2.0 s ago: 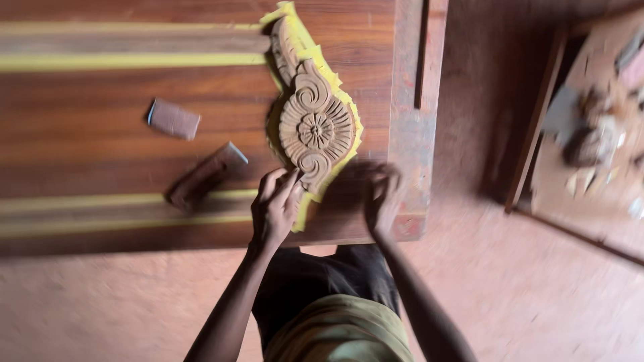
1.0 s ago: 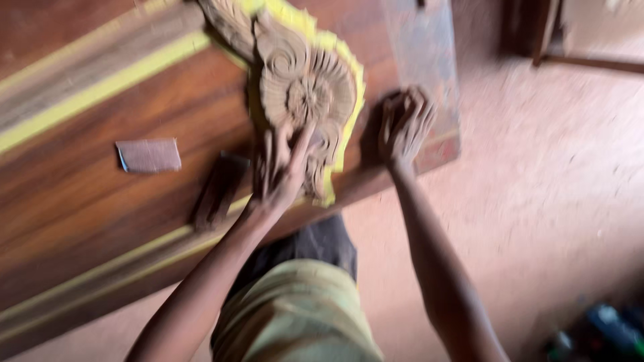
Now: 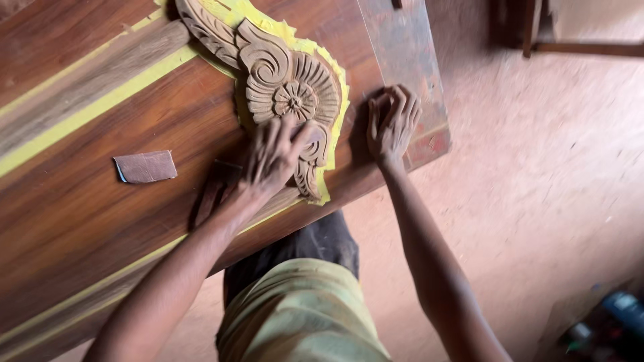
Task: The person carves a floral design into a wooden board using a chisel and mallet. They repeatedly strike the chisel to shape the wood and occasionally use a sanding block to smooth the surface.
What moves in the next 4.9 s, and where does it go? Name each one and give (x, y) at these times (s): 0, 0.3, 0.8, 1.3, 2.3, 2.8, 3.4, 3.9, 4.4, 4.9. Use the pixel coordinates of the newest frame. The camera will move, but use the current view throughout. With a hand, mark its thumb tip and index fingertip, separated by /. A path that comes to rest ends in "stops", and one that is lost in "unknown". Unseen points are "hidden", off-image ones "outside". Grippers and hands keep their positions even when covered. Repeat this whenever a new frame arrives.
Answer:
small folded sandpaper with blue backing: (310, 132) (309, 135) (298, 146) (294, 156) (269, 161) (290, 139) (295, 132) (290, 128) (284, 124) (278, 119)
left hand: (291, 146)/(307, 126) (285, 149)/(307, 130) (295, 157)/(297, 134) (300, 156)/(289, 133) (270, 171)/(267, 171) (294, 135)/(288, 136) (299, 133)/(294, 133) (313, 115)/(305, 125) (328, 133)/(323, 137) (296, 121)/(287, 126)

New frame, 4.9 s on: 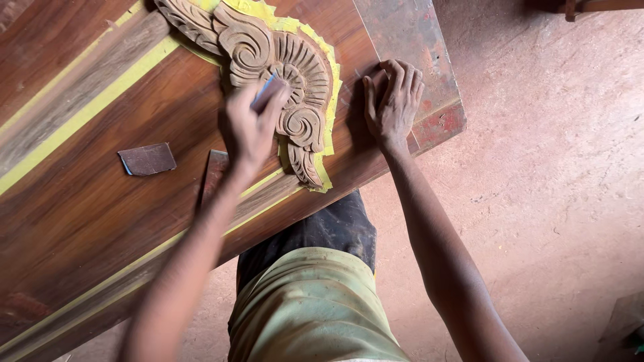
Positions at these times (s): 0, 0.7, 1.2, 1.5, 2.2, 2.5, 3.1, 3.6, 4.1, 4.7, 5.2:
small folded sandpaper with blue backing: (268, 94) (273, 125) (278, 110) (276, 117) (285, 126) (268, 135) (274, 111) (270, 125) (269, 124) (243, 100) (242, 108)
left hand: (286, 94)/(278, 100) (282, 121)/(274, 139) (283, 114)/(279, 125) (284, 113)/(279, 129) (288, 116)/(285, 131) (277, 129)/(270, 137) (274, 114)/(269, 117) (278, 105)/(272, 113) (269, 110)/(263, 117) (259, 96)/(254, 96) (256, 96)/(250, 96)

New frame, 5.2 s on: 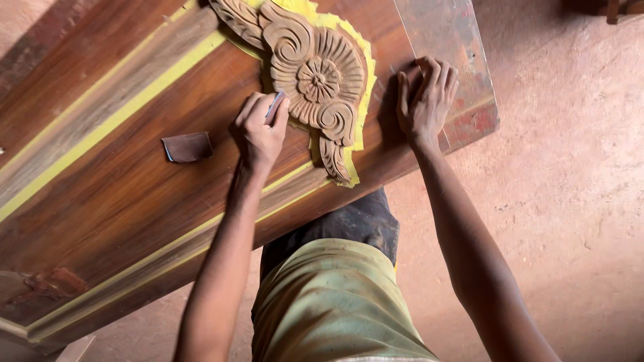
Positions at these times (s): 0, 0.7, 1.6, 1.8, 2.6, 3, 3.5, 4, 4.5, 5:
small folded sandpaper with blue backing: (275, 108) (297, 101) (286, 109) (294, 100) (330, 124) (325, 130) (326, 128) (324, 133) (297, 127) (298, 134)
left hand: (288, 96)/(282, 96) (296, 103)/(291, 103) (297, 102)/(292, 100) (288, 95)/(284, 99) (326, 116)/(325, 137) (327, 131)/(321, 129) (334, 125)/(328, 129) (325, 133)/(323, 130) (309, 125)/(298, 140) (314, 135)/(301, 152)

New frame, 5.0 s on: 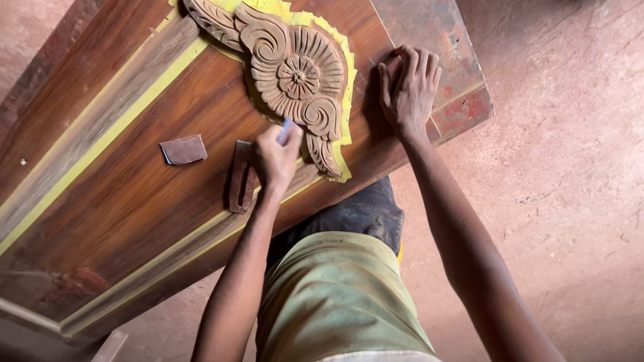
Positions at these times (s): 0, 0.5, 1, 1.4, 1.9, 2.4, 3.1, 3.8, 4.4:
small folded sandpaper with blue backing: (285, 131) (283, 117) (304, 129) (310, 111) (315, 102) (312, 108) (315, 124) (320, 106) (322, 112)
left hand: (301, 130)/(290, 148) (292, 109)/(290, 106) (310, 139)/(297, 116) (314, 131)/(298, 107) (321, 127)/(303, 103) (315, 128)/(297, 103) (324, 127)/(305, 104) (323, 129)/(304, 102) (320, 133)/(304, 106)

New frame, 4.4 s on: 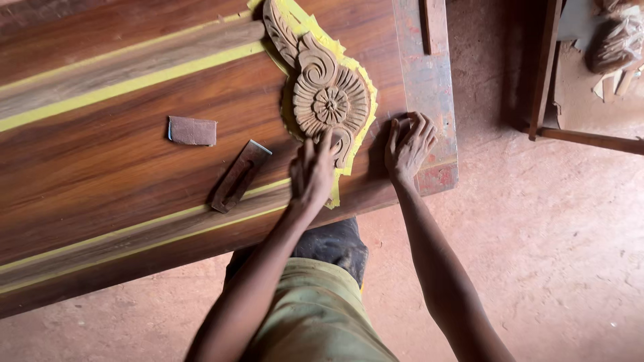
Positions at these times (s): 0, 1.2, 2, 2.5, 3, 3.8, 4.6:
small folded sandpaper with blue backing: (333, 140) (323, 141) (320, 139) (319, 138) (311, 132) hidden hidden
left hand: (325, 157)/(320, 130) (334, 133)/(331, 143) (329, 146)/(326, 147) (330, 135)/(327, 137) (318, 132)/(310, 137) (325, 163)/(325, 159) (320, 164)/(321, 155)

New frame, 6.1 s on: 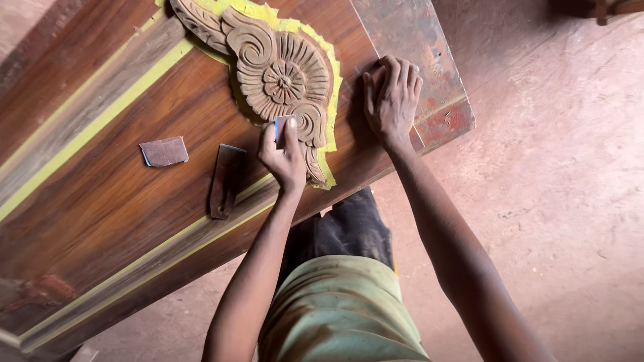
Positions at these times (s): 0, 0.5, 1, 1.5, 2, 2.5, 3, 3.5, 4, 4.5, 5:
small folded sandpaper with blue backing: (284, 129) (272, 134) (303, 145) (303, 163) (298, 146) (299, 163) (299, 153) (309, 197) (289, 145) hidden hidden
left hand: (297, 125)/(296, 131) (284, 133)/(286, 135) (310, 141)/(305, 154) (312, 153)/(304, 172) (311, 153)/(307, 174) (310, 149)/(305, 167) (312, 153)/(307, 173) (316, 186)/(310, 191) (307, 177)/(293, 159) (305, 174)/(294, 155) (308, 174)/(296, 153)

